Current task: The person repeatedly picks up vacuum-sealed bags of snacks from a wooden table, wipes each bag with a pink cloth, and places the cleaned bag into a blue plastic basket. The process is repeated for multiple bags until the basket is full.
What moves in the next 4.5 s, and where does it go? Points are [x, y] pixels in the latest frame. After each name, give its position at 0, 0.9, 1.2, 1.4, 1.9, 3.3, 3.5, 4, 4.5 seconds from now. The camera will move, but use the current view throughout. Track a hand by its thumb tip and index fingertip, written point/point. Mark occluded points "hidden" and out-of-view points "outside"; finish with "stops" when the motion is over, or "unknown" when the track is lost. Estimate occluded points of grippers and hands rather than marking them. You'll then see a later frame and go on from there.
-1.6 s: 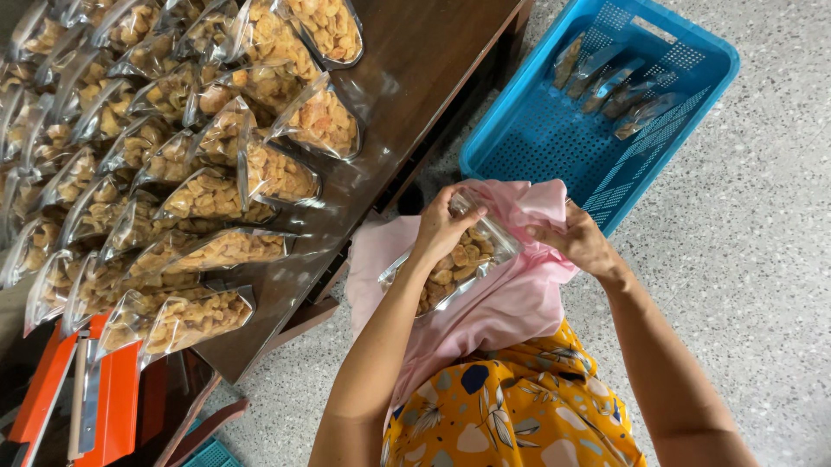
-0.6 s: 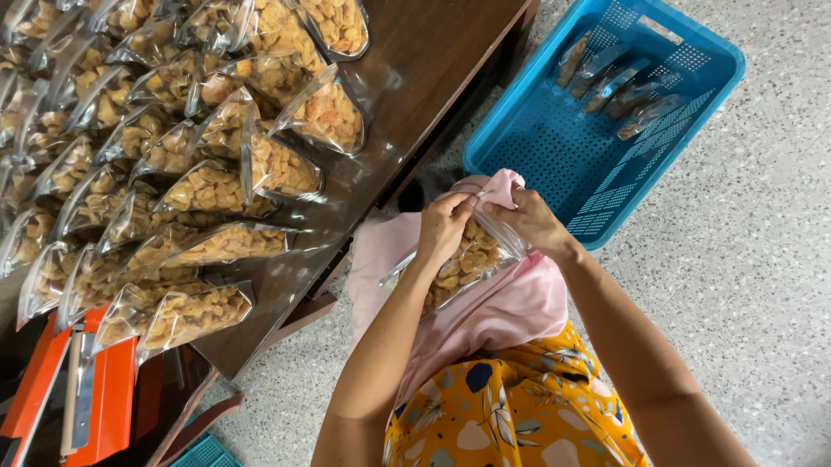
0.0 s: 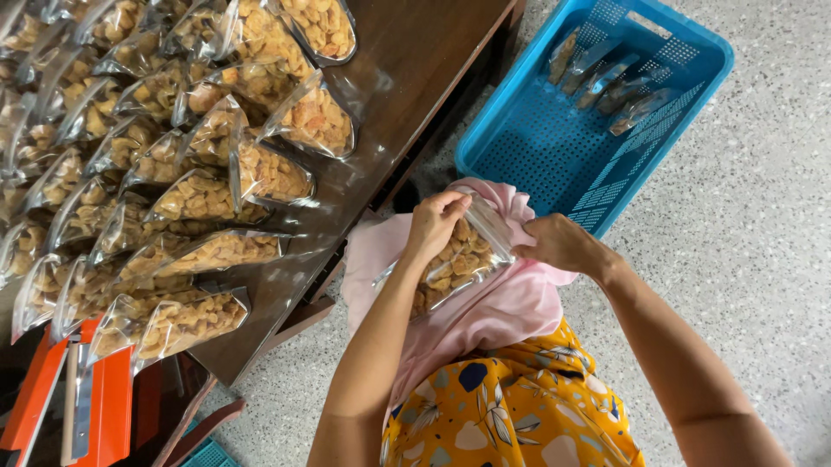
pink cloth: [487, 305] [446, 289] [448, 290] [466, 293] [466, 293] [466, 293] [472, 304] [561, 245] [473, 274]
clear and silver snack bag: [452, 259] [333, 32] [334, 39] [336, 32] stops
clear and silver snack bag: [586, 67] [586, 67] [586, 67] [586, 67] [613, 85] [447, 168] [447, 200] [475, 229] [426, 267]
left hand: [471, 200]/[469, 198] [288, 22]/outside [297, 28]/[296, 0] [336, 20]/outside [459, 104]/[462, 97] [380, 202]/[402, 195] [374, 227]/[391, 223] [419, 249]/[429, 242] [425, 274]/[427, 265]
right hand: [517, 254]/[535, 247] [501, 210]/[503, 209] [510, 188]/[521, 198] [555, 153]/[544, 156] [603, 116]/[603, 122] [540, 178]/[547, 180] [551, 180]/[544, 192] [762, 216]/[736, 213] [438, 267]/[437, 244]

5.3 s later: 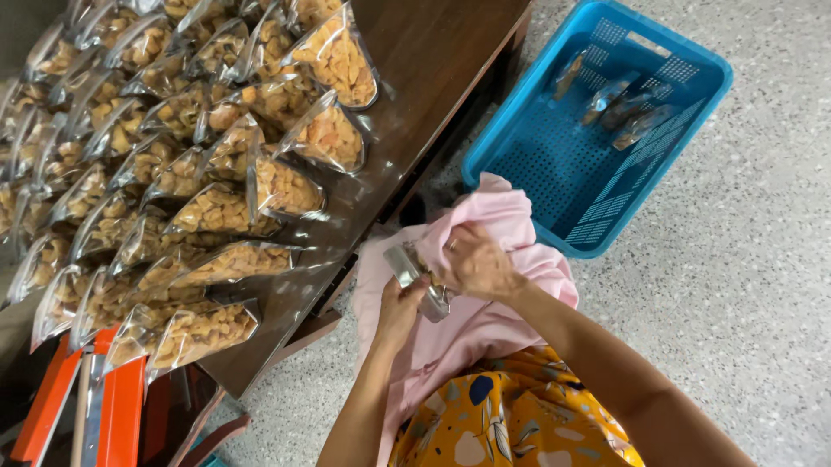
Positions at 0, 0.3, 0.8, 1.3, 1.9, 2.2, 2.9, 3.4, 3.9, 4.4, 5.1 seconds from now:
pink cloth: [467, 298] [477, 309] [469, 268] [500, 297] [491, 306] [502, 254] [483, 305] [478, 308] [487, 305] [489, 309] [481, 309]
clear and silver snack bag: [422, 276] [460, 250] [441, 306] [465, 267] [461, 269] [439, 281] [467, 269] [459, 271] [460, 267] [466, 268] [462, 274]
left hand: [427, 276]/[428, 272] [423, 276]/[422, 269] [422, 302]/[419, 301] [425, 284]/[421, 289] [429, 288]/[428, 286] [436, 288]/[450, 275] [475, 211]/[476, 205] [466, 214]/[469, 208] [469, 210]/[470, 206] [477, 208]/[471, 206] [488, 222]/[475, 195]
right hand: [439, 261]/[449, 245] [553, 206]/[529, 203] [461, 296]/[475, 281] [570, 208]/[543, 202] [511, 219]/[504, 215] [614, 197]/[587, 189] [488, 218]/[495, 214] [491, 229]/[490, 224] [515, 250]/[505, 244] [555, 270]/[546, 266] [502, 253]/[512, 225]

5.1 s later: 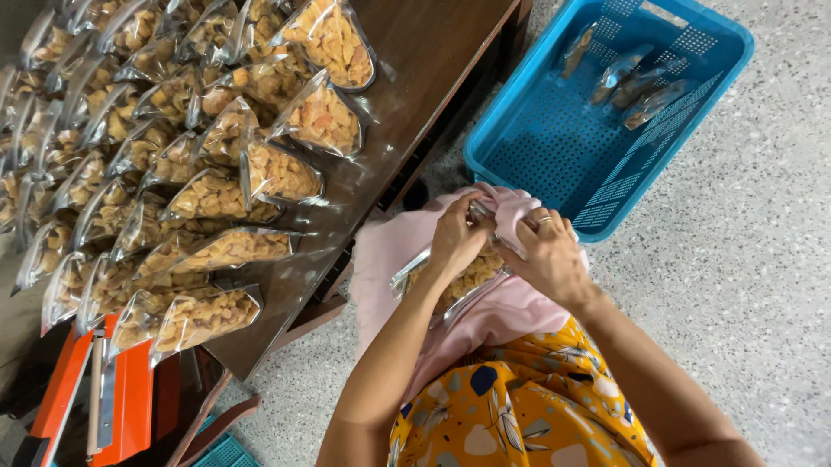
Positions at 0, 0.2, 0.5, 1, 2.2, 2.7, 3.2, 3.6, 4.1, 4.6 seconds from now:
pink cloth: [483, 309] [483, 310] [488, 311] [494, 310] [452, 294] [475, 294] stops
clear and silver snack bag: [465, 272] [470, 274] [469, 272] [471, 277] [408, 92] [368, 72] [356, 62] stops
clear and silver snack bag: [619, 75] [619, 75] [619, 75] [619, 75] [619, 75] [619, 75] [619, 75] [640, 83] [594, 51] [433, 164]
left hand: [491, 221]/[478, 193] [492, 226]/[483, 195] [477, 219]/[479, 204] [482, 213]/[484, 210] [377, 78]/[386, 73] [341, 72]/[324, 28] [457, 110]/[460, 98] [455, 118]/[458, 105] [515, 139]/[493, 108] [397, 206]/[372, 198]
right hand: [505, 253]/[515, 224] [500, 234]/[510, 219] [496, 228]/[506, 215] [488, 221]/[483, 207] [532, 227]/[544, 213] [550, 193]/[555, 194] [615, 130]/[615, 129] [629, 127]/[633, 132] [600, 133]/[602, 122] [517, 189]/[521, 168]

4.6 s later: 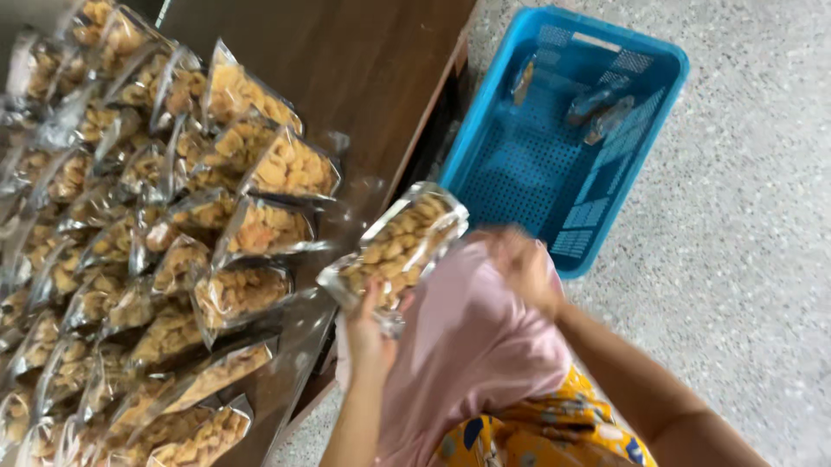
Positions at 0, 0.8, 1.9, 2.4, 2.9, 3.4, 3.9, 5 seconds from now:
pink cloth: [467, 337] [537, 297] [464, 324] [487, 337] [462, 338] [511, 318] [475, 353] [503, 313]
clear and silver snack bag: [396, 249] [441, 310] [419, 329] [452, 304] [425, 328] [457, 313] [441, 348] [434, 411]
left hand: [373, 282]/[348, 273] [408, 324]/[420, 307] [420, 320]/[430, 317] [416, 323]/[425, 319] [422, 319]/[427, 314] [418, 337]/[410, 334] [422, 351]/[420, 345] [439, 365]/[435, 357]
right hand: [489, 237]/[489, 214] [751, 239]/[675, 230] [471, 336]/[464, 317] [587, 213]/[566, 202] [442, 291]/[442, 275] [686, 234]/[634, 225] [460, 276]/[457, 268] [598, 219]/[571, 214]

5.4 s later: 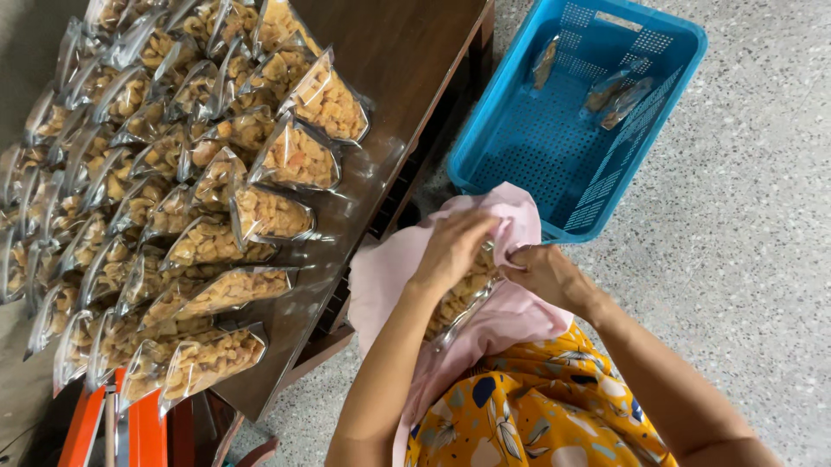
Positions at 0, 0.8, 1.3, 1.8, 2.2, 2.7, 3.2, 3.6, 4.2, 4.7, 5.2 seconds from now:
pink cloth: [487, 305] [494, 320] [496, 316] [502, 303] [486, 318] [490, 321] [499, 319] [500, 320] [479, 306] stops
clear and silver snack bag: [461, 292] [457, 278] [453, 279] [453, 278] [450, 284] [459, 284] [466, 282] [464, 277] [456, 275] outside outside
left hand: [477, 239]/[483, 222] [462, 221]/[460, 216] [451, 221]/[450, 217] [486, 228]/[461, 210] [475, 230]/[460, 203] [461, 223]/[462, 215] [465, 219]/[465, 216] [469, 219]/[468, 216] [472, 220]/[470, 223] outside outside
right hand: [508, 277]/[516, 273] [515, 268]/[528, 272] [502, 256]/[525, 262] [550, 248]/[540, 237] [486, 254]/[492, 234] [480, 234]/[489, 223] [481, 233]/[500, 236] [518, 266]/[533, 264] [507, 237]/[500, 212] outside outside

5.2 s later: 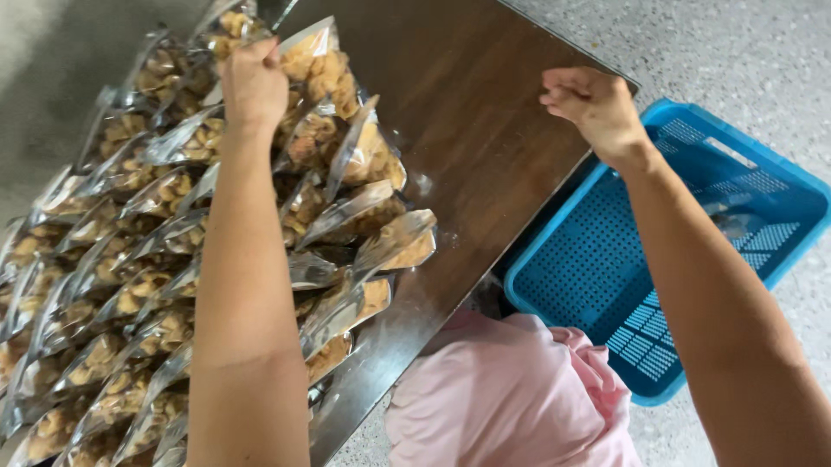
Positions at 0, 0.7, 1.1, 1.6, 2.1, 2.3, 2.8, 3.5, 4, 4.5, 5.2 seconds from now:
pink cloth: [513, 396] [513, 396] [513, 396] [513, 396] [513, 396] [513, 396] [513, 396] [613, 398] [520, 405] [527, 405] [595, 397]
clear and silver snack bag: [318, 67] [307, 96] [307, 96] [307, 96] [307, 96] [307, 96] [307, 96] hidden hidden hidden hidden
clear and silver snack bag: [631, 170] [631, 170] [645, 161] [643, 183] [640, 224] [596, 300] [493, 398] [541, 430] [491, 448] [515, 430] [561, 461]
left hand: [267, 56]/[275, 42] [547, 172]/[550, 156] [524, 191]/[528, 179] [526, 188]/[529, 178] [583, 241]/[559, 212] [578, 312]/[530, 269] [435, 395]/[444, 366] [474, 407]/[489, 389] [469, 415]/[466, 390] [482, 409]/[487, 407] [483, 440]/[479, 433]
right hand: [556, 99]/[552, 78] [650, 233]/[650, 225] [617, 184]/[629, 176] [633, 212]/[638, 207] [640, 267]/[657, 254] [583, 363]/[580, 343] [620, 318]/[631, 298] [795, 463]/[739, 409] [505, 391]/[519, 368] outside/[576, 401] [820, 430]/[767, 383]

